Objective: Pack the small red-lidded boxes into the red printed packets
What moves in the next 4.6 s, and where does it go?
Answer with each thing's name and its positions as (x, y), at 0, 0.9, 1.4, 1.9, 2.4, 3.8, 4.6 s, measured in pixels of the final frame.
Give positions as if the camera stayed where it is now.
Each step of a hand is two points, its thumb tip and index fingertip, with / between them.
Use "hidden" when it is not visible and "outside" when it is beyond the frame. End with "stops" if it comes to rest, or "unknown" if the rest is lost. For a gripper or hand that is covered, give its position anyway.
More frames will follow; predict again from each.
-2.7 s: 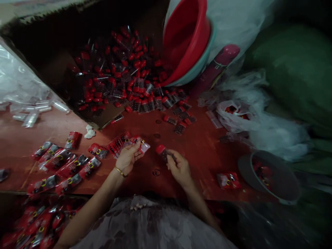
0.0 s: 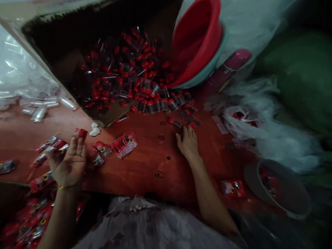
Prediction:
small red-lidded box: (191, 125) (165, 141) (164, 142) (164, 141) (166, 142) (167, 144) (166, 145)
left hand: (55, 146)/(75, 141) (137, 139)/(137, 134) (126, 139)/(122, 131) unknown
right hand: (176, 133)/(182, 126) (152, 153)/(151, 147) (152, 154)/(150, 151) (153, 153)/(151, 150) (156, 151)/(152, 151) (154, 145)/(155, 156) (165, 146)/(170, 146)

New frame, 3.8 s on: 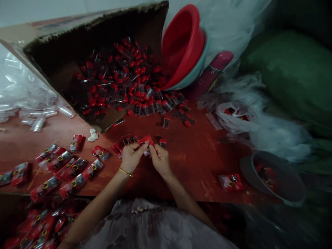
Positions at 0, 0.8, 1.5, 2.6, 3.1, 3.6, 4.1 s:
red printed packet: (146, 144) (143, 142) (148, 149) (150, 142) (113, 146) (57, 159) (57, 159)
small red-lidded box: (162, 143) (163, 145) (161, 156) (157, 147) hidden hidden hidden
small red-lidded box: (166, 122) (166, 122) (166, 122) (166, 122) (166, 122) (162, 132) (164, 139)
left hand: (148, 144)/(147, 151) (143, 141)/(140, 143) (146, 147)/(147, 147) (153, 146)/(155, 151) (114, 144)/(120, 143) (134, 142)/(132, 135) (139, 141)/(141, 137)
right hand: (150, 145)/(152, 156) (162, 146)/(167, 146) (159, 157)/(159, 156) (156, 150)/(154, 154) (147, 140)/(149, 138) (159, 142)/(160, 134) (152, 146)/(151, 141)

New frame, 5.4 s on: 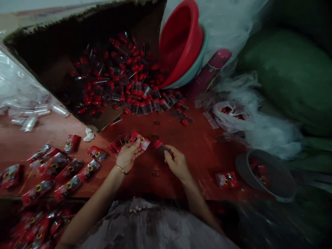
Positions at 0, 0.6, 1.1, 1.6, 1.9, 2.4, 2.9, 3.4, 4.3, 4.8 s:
red printed packet: (140, 141) (145, 149) (146, 146) (140, 144) (145, 148) (127, 147) (72, 155) stops
small red-lidded box: (161, 147) (155, 160) (156, 155) (150, 150) (154, 152) hidden hidden hidden hidden hidden
small red-lidded box: hidden hidden hidden hidden hidden (185, 119) (170, 135) (166, 141) (167, 142) (165, 145)
left hand: (141, 139)/(140, 140) (146, 145)/(146, 146) (152, 150)/(150, 149) (149, 146)/(150, 147) (150, 146)/(149, 149) (133, 148)/(134, 151) (126, 144)/(124, 137) (136, 142)/(137, 138) (147, 143)/(144, 143) (146, 140)/(141, 142)
right hand: (165, 151)/(161, 148) (159, 160)/(155, 158) (160, 156)/(156, 154) unknown

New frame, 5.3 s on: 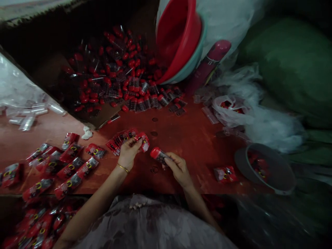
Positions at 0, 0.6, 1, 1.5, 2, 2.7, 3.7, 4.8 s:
red printed packet: (143, 141) (146, 146) (146, 144) (146, 145) (151, 151) (147, 140) (146, 139) hidden
small red-lidded box: (159, 156) (156, 159) (156, 155) (152, 152) (154, 151) (156, 150) hidden hidden
bunch of red-lidded boxes: hidden hidden hidden hidden hidden hidden (150, 102) (147, 94)
left hand: (145, 140)/(142, 140) (145, 144)/(145, 141) (147, 146)/(146, 142) (152, 148)/(150, 145) (156, 160)/(156, 150) (152, 147)/(155, 147) (151, 147)/(154, 149) (39, 159)/(61, 147)
right hand: (165, 158)/(162, 162) (162, 160)/(160, 164) (161, 157)/(160, 164) (155, 158)/(151, 161) (159, 145)/(158, 147) (158, 156)/(156, 160) (155, 149)/(151, 152) (130, 106)/(137, 95)

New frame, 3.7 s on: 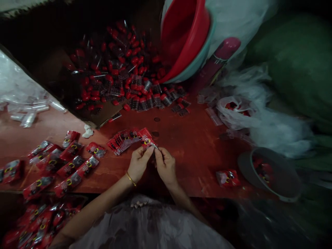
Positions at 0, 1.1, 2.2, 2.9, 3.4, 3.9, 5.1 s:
red printed packet: (147, 139) hidden (53, 163) stops
small red-lidded box: hidden hidden hidden hidden (161, 144) (161, 144) (147, 162)
bunch of red-lidded boxes: (153, 102) (150, 94) (162, 113) (164, 117) stops
left hand: (153, 148)/(155, 150) (39, 157)/(61, 146) (133, 145)/(132, 135) (134, 139)/(134, 134) (137, 144)/(138, 144) (140, 150)/(138, 149) (134, 143)/(135, 148)
right hand: (156, 150)/(152, 153) (131, 105)/(139, 94) (148, 122)/(150, 109) (148, 145)/(147, 140) (141, 144)/(140, 151) (141, 147)/(142, 156) (148, 168)/(148, 164)

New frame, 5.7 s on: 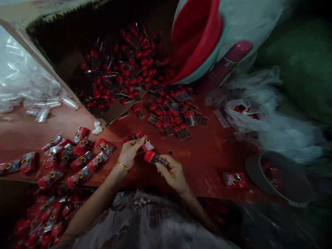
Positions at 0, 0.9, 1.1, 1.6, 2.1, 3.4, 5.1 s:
red printed packet: (146, 144) (149, 138) (152, 140) (153, 136) (145, 138) (80, 122) (85, 121)
small red-lidded box: (155, 158) (159, 152) (160, 151) (159, 149) (156, 147) hidden hidden
left hand: (146, 138)/(146, 142) (153, 146)/(150, 144) (153, 146)/(152, 145) (157, 146)/(158, 149) (154, 144)/(156, 147) (102, 129)/(102, 127) (147, 140)/(147, 137)
right hand: (157, 163)/(156, 163) (159, 156)/(156, 156) (159, 154)/(156, 155) (157, 152)/(153, 156) (154, 150)/(151, 152) (149, 152)/(147, 157) (150, 140)/(148, 148)

